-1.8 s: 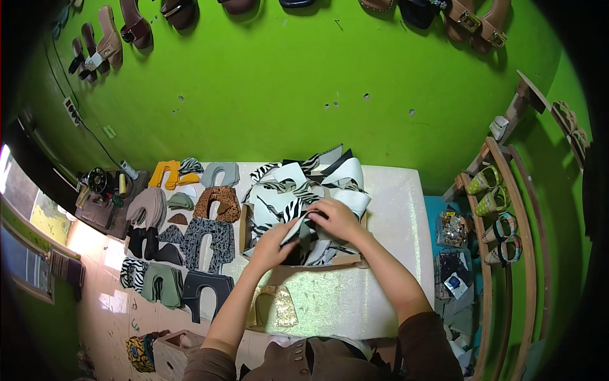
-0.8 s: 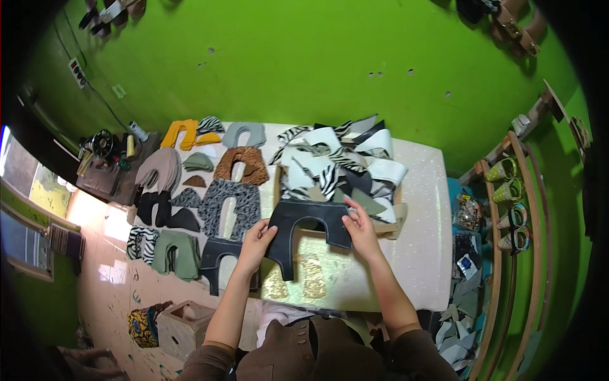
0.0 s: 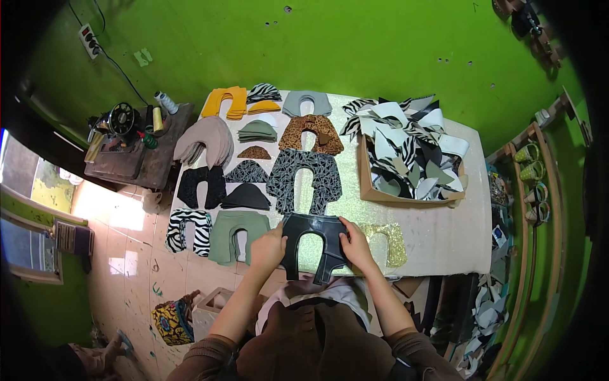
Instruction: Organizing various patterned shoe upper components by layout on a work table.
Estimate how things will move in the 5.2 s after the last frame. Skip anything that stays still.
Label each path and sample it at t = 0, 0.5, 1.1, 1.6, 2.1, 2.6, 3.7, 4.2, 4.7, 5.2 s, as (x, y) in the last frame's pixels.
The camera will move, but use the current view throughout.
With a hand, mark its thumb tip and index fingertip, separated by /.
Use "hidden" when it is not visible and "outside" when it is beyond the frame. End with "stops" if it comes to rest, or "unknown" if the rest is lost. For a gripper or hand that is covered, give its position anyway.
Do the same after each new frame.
white curved upper piece: (453, 146) (453, 146) (453, 146) (453, 146) (453, 146) (453, 146) (456, 131) (419, 139) (425, 142) (433, 127)
left hand: (285, 238)/(281, 225) (288, 238)/(283, 218) (303, 233)/(304, 213) (304, 232)/(302, 215) (309, 241)/(303, 217) (331, 226)/(326, 204) (424, 168)/(421, 150) (426, 157)/(412, 131) (416, 164)/(402, 148) (402, 159)/(392, 144)
right hand: (342, 235)/(341, 219) (339, 232)/(340, 214) (322, 236)/(321, 214) (323, 233)/(323, 213) (317, 241)/(324, 220) (355, 242)/(359, 240) (464, 143)/(476, 124) (436, 155)/(444, 133) (441, 157)/(450, 134) (449, 148)/(457, 134)

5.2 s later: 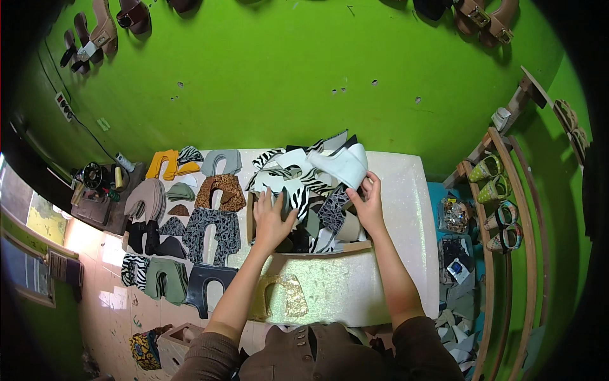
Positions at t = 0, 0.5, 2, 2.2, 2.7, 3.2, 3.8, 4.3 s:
grey-black patterned U-shaped upper: (333, 209) (301, 181) (191, 213) (198, 215) (201, 215) (208, 217) stops
left hand: (290, 211)/(281, 196) (300, 210)/(295, 212) (197, 216)/(195, 206) (203, 222)/(202, 213) (214, 234)/(213, 217) (215, 234)/(213, 218) (254, 236)/(255, 225) (288, 225)/(283, 208)
right hand: (343, 192)/(359, 172) (316, 216)/(326, 186) (231, 220)/(229, 206) (234, 226)/(233, 212) (218, 233)/(217, 217) (217, 234)/(220, 216) (275, 230)/(277, 219) (299, 226)/(305, 218)

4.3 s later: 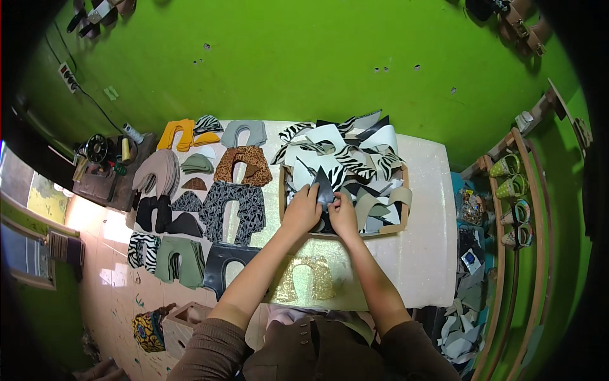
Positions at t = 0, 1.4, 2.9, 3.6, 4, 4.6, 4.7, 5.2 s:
black half-moon leather piece: (324, 190) (274, 188) (197, 226) (186, 224) stops
zebra-print half-moon piece: hidden hidden hidden hidden (323, 193) (323, 193) (323, 193) (330, 179)
left hand: (319, 203)/(315, 185) (248, 202)/(244, 199) (189, 238)/(192, 212) (208, 210)/(210, 201) (265, 203)/(266, 196) (294, 190)/(290, 185) (298, 191)/(294, 187) (306, 199)/(303, 195)
right hand: (329, 205)/(335, 196) (297, 197)/(298, 183) (203, 238)/(197, 216) (223, 217)/(216, 206) (323, 186)/(306, 169) (338, 187)/(330, 180) (337, 186)/(325, 179) (347, 184)/(340, 175)

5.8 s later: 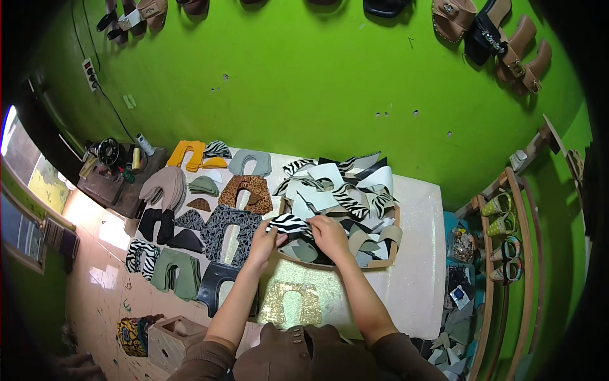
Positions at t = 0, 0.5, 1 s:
zebra-print half-moon piece: (289, 225) (280, 222) (306, 230)
left hand: (276, 227)/(278, 221) (267, 227)/(268, 219) (292, 232)/(296, 224)
right hand: (311, 229)/(306, 223) (312, 230)/(312, 225) (322, 233)/(322, 226)

